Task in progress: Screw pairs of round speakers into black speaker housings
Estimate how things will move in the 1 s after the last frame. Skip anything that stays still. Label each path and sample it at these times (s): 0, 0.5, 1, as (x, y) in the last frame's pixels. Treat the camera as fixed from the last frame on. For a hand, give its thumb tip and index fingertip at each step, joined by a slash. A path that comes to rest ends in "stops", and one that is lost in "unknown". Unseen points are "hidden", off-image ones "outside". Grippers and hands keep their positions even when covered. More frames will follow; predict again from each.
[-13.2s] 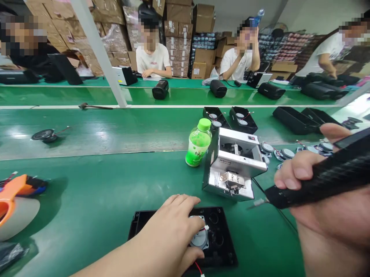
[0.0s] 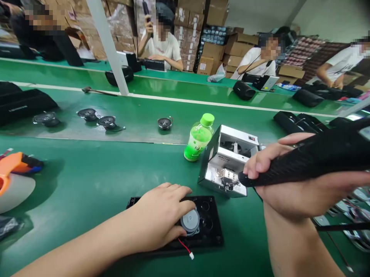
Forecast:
black electric screwdriver: (312, 158) (299, 158) (288, 158)
left hand: (183, 229)/(193, 209) (186, 229)/(201, 206) (182, 224)/(195, 209)

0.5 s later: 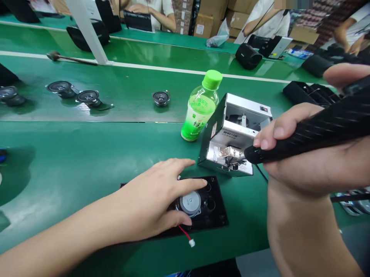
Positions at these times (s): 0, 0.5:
black electric screwdriver: outside (357, 121)

